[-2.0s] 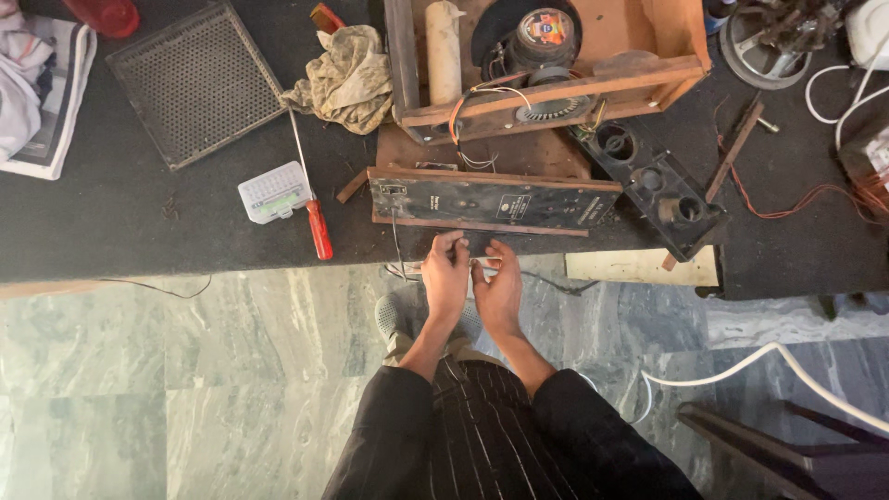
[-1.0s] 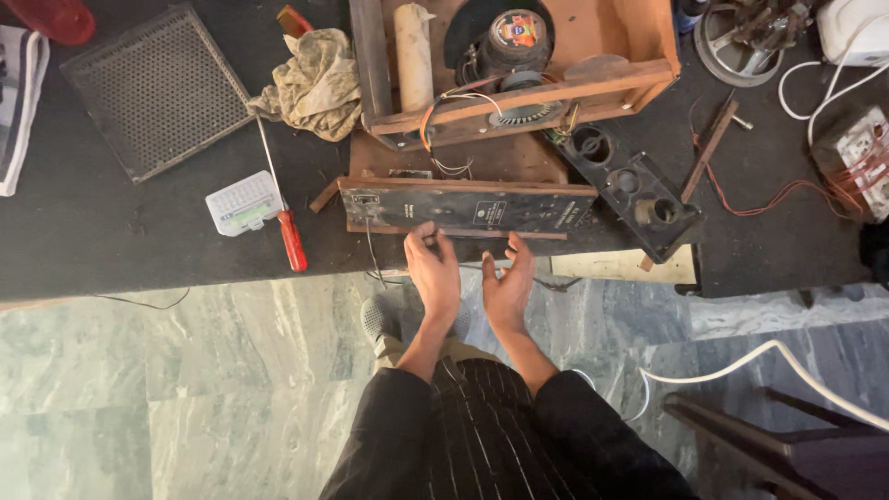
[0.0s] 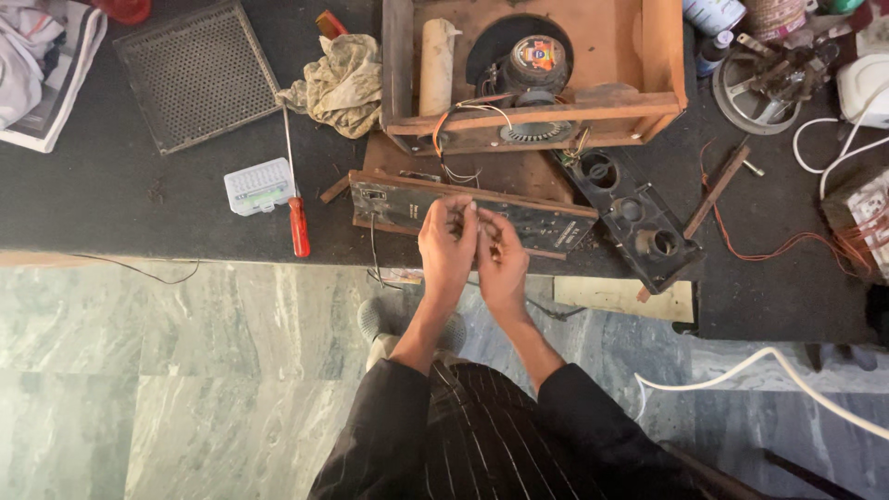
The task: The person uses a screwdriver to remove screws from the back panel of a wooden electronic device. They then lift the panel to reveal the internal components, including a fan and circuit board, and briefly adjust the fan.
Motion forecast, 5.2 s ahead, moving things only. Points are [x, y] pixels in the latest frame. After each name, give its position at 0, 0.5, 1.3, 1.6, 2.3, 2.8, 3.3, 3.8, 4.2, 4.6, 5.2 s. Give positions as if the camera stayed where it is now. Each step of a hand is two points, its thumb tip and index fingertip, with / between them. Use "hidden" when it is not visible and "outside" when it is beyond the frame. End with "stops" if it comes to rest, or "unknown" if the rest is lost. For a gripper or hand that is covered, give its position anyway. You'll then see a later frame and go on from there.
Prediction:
black back panel with circuit board: [472, 212] [472, 212] [472, 212] [464, 215] [470, 214] [472, 226] [472, 227] stops
left hand: [471, 207]/[464, 201] [444, 134]/[443, 126] [418, 84]/[417, 78] [425, 179]/[427, 169] [414, 196]/[418, 177] [405, 209]/[413, 193] [402, 219]/[410, 199] [402, 212]/[413, 193] [402, 224]/[410, 208] [407, 219]/[413, 204] [421, 221]/[421, 201]
right hand: [479, 231]/[481, 213] [468, 170]/[475, 147] [451, 135]/[452, 124] [433, 183]/[435, 168] [448, 195]/[450, 171] [455, 219]/[459, 201] [452, 228]/[456, 209] [458, 227]/[458, 205] [463, 240]/[459, 219] [460, 234]/[459, 214] [462, 237]/[466, 216]

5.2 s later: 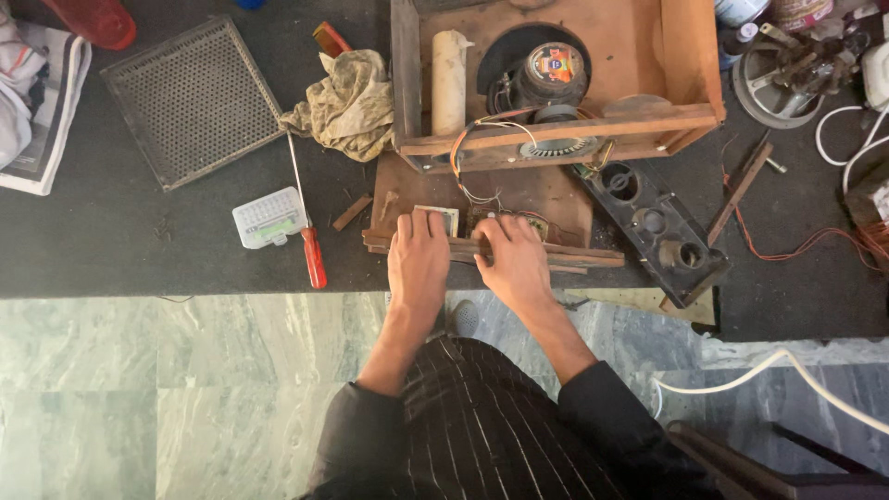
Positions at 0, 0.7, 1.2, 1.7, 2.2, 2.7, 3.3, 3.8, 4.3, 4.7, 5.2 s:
left hand: [434, 243]/[433, 222] [424, 253]/[433, 227] [428, 242]/[433, 227] [437, 233]/[438, 205] [430, 232]/[438, 221] [432, 250]/[435, 227] [428, 239]/[435, 221] [426, 242]/[436, 222] [431, 255]/[436, 243] [429, 280]/[434, 268] [429, 286]/[435, 269]
right hand: [478, 256]/[482, 236] [479, 267]/[483, 250] [477, 259]/[482, 238] [481, 240]/[482, 213] [475, 251]/[483, 231] [478, 257]/[484, 233] [480, 252]/[483, 228] [486, 254]/[488, 233] [487, 256]/[487, 246] [483, 277]/[483, 268] [482, 282]/[480, 270]

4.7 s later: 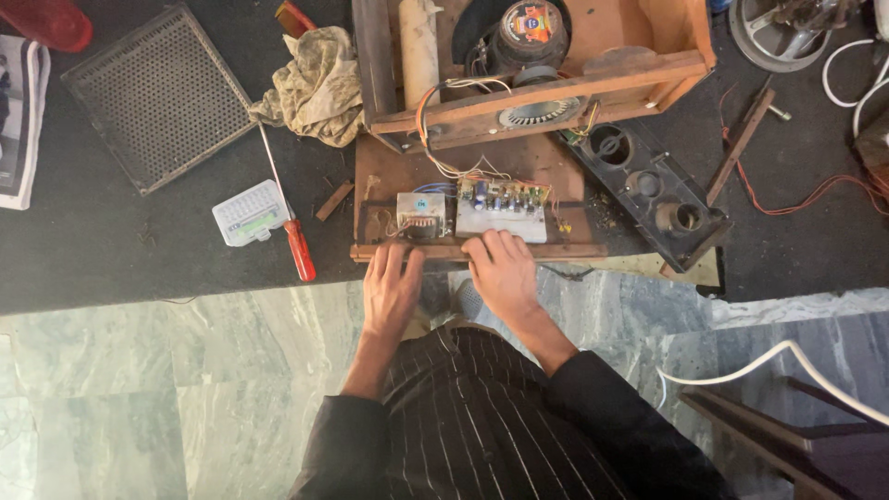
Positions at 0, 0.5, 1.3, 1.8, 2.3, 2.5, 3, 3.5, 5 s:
black back panel with circuit board: [476, 226] [474, 232] [470, 224] [465, 220] [459, 216] stops
left hand: [415, 267]/[418, 255] [416, 273]/[420, 255] [417, 269]/[421, 257] [412, 271]/[417, 248] [424, 250]/[410, 248] [410, 217]/[402, 205] [401, 161]/[398, 157] [349, 108]/[346, 95] [426, 9]/outside
right hand: [469, 259]/[468, 250] [469, 264]/[465, 253] [467, 258]/[463, 243] [463, 255]/[459, 240] [462, 253]/[468, 247] [463, 249]/[473, 245] [495, 191]/[502, 180] [500, 140]/[502, 128] [552, 11]/outside

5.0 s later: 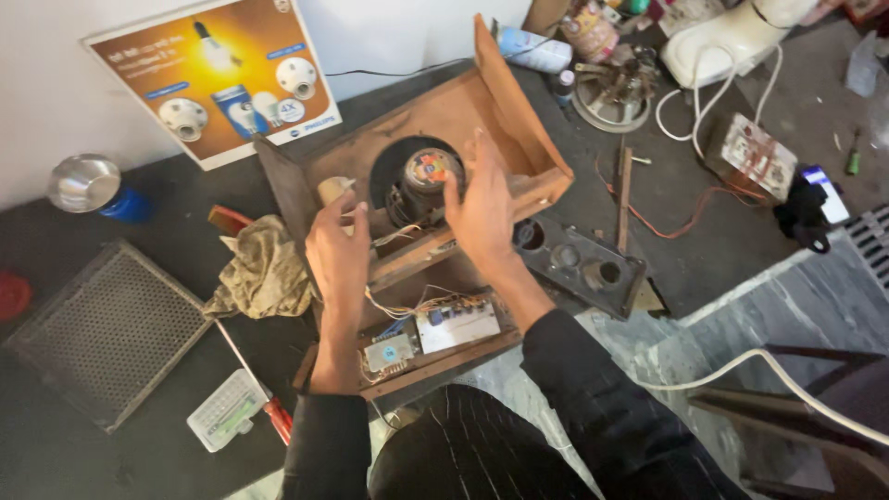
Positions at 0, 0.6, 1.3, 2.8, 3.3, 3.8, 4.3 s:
open wooden speaker cabinet: [417, 178] [417, 178] [417, 178] [417, 178] [427, 174] [430, 173] [434, 185]
left hand: [360, 205]/[348, 193] [363, 207]/[347, 193] [355, 203]/[340, 191] [366, 210]/[347, 200] [321, 223]/[293, 232] [304, 212]/[288, 213] [306, 210]/[288, 209]
right hand: [452, 177]/[484, 131] [461, 171]/[491, 121] [467, 155]/[482, 108] [445, 176]/[451, 140] [498, 146]/[519, 108] [519, 121]/[529, 95] [518, 107]/[529, 101]

